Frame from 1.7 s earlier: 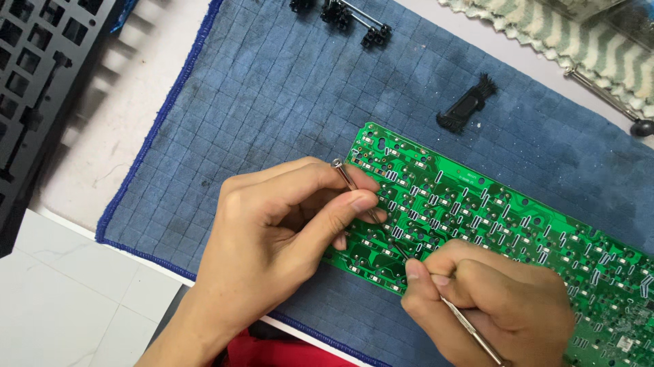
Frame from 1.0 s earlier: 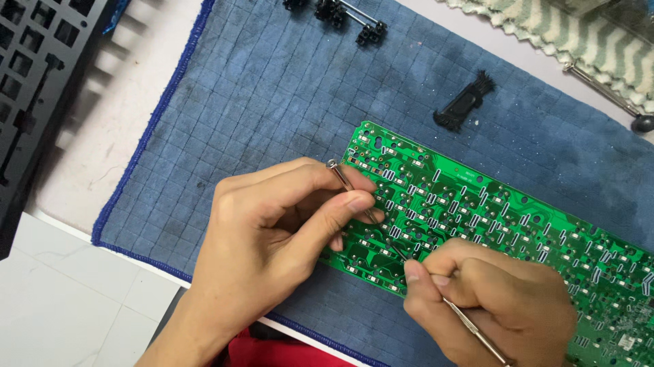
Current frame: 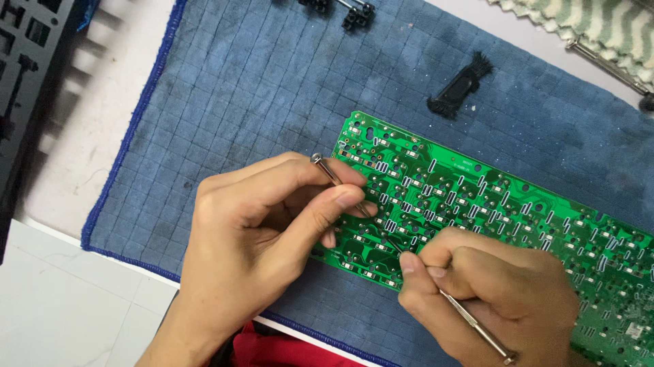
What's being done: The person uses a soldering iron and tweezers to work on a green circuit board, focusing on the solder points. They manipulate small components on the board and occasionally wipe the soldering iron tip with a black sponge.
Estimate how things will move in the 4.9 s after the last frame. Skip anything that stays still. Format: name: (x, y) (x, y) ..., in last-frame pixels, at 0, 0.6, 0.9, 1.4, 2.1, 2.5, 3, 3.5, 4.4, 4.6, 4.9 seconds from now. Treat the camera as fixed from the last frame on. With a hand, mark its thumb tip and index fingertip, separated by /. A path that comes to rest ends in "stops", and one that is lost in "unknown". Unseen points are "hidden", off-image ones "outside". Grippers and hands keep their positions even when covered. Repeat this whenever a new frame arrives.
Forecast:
silver precision screwdriver: (345, 190) (346, 193) (346, 191) (343, 190) (352, 202) stops
silver precision screwdriver: (449, 299) (447, 298) (445, 296) (476, 303) (454, 306) (448, 308) (448, 308) (449, 310) stops
left hand: (356, 193)/(361, 196) (357, 194)/(362, 196) (359, 193)/(361, 194) (355, 192)/(356, 196) (364, 204)/(369, 214) (366, 202)/(376, 211) (370, 200)/(374, 206) stops
right hand: (401, 262)/(468, 301) (399, 262)/(469, 304) (400, 260)/(460, 304) (432, 262)/(453, 300) (408, 257)/(468, 315) (414, 264)/(438, 297) (415, 266)/(441, 295) (418, 262)/(459, 301) (411, 265)/(465, 305) (410, 265)/(470, 310) (416, 260)/(466, 311)

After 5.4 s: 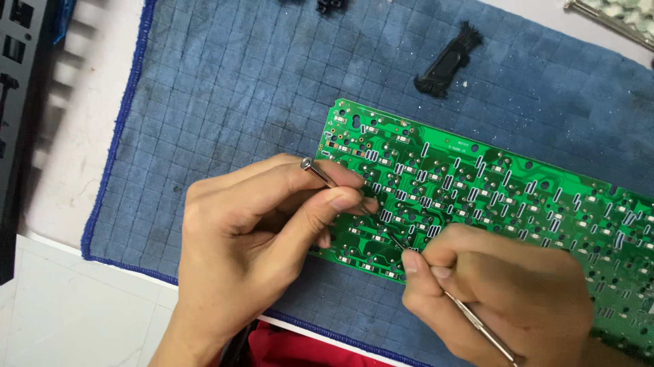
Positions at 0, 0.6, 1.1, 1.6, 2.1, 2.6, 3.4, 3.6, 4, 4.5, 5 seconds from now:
silver precision screwdriver: (340, 191) (340, 191) (337, 191) (306, 221) (308, 226) (315, 224) (305, 215) (300, 211) stops
silver precision screwdriver: (452, 297) (452, 299) (459, 302) (449, 293) (444, 292) (446, 296) (455, 297) (453, 296) (457, 295) (457, 294) (472, 300)
left hand: (354, 190)/(361, 196) (353, 190)/(362, 200) (352, 187)/(356, 198) (314, 220)/(320, 227) (316, 225)/(332, 232) (322, 219)/(334, 231) (315, 212)/(316, 231) (311, 211)/(309, 231) stops
right hand: (413, 253)/(457, 295) (413, 255)/(469, 292) (416, 255)/(448, 295) (395, 262)/(461, 302) (391, 260)/(467, 298) (390, 265)/(470, 298) (393, 259)/(481, 293) (394, 259)/(484, 293) (394, 260)/(484, 292) (396, 261)/(478, 294) (410, 268)/(488, 304)

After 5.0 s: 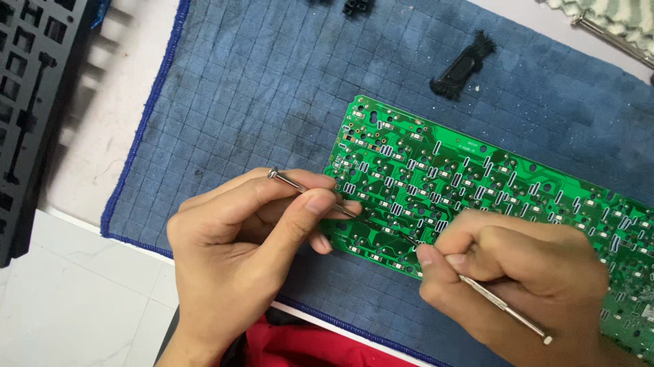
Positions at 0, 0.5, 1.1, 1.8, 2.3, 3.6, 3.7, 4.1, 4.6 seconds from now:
silver precision screwdriver: (315, 195) (317, 196) (319, 197) (318, 196) (314, 200) (251, 170) (255, 169) (307, 199) (373, 235)
silver precision screwdriver: (475, 286) (468, 283) (469, 285) outside (553, 76) (502, 314) (488, 333) (523, 317) outside
small black double-ended brush: (462, 66) (462, 66) (462, 66) (462, 66) (470, 75) (395, 267) (389, 283) (460, 196) (556, 80)
left hand: (328, 197)/(325, 214) (331, 197)/(335, 206) (332, 199)/(334, 209) (324, 196)/(335, 198) (312, 190)/(322, 211) (219, 162)/(256, 142) (224, 158)/(264, 143) (306, 200)/(317, 181) (384, 245)/(392, 225)
right hand: (417, 256)/(490, 289) (412, 253)/(496, 279) (413, 253)/(489, 283) outside/(577, 157) (471, 117)/(510, 120) (431, 278)/(458, 313) (380, 329)/outside (458, 277)/(453, 313) (605, 87)/outside

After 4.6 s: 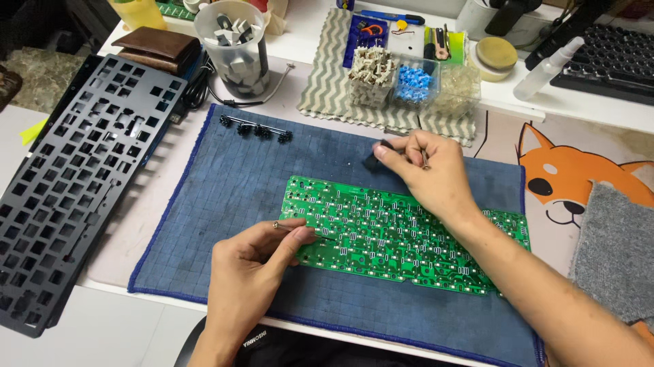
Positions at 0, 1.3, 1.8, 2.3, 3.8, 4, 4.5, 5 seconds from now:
silver precision screwdriver: (301, 232) (305, 226) (284, 256) hidden (302, 225) stops
silver precision screwdriver: (422, 148) (400, 217) (396, 220) (398, 254) (384, 268) (399, 285) stops
left hand: (306, 233)/(312, 228) (308, 224)/(313, 231) (280, 253)/(287, 252) (298, 258)/(305, 278) (309, 226)/(311, 226) stops
right hand: (380, 152)/(421, 167) (404, 189)/(384, 215) (369, 212)/(380, 215) (360, 242)/(392, 248) (358, 250)/(375, 266) (367, 263)/(382, 293) (369, 267)/(389, 297) (370, 264)/(392, 299)

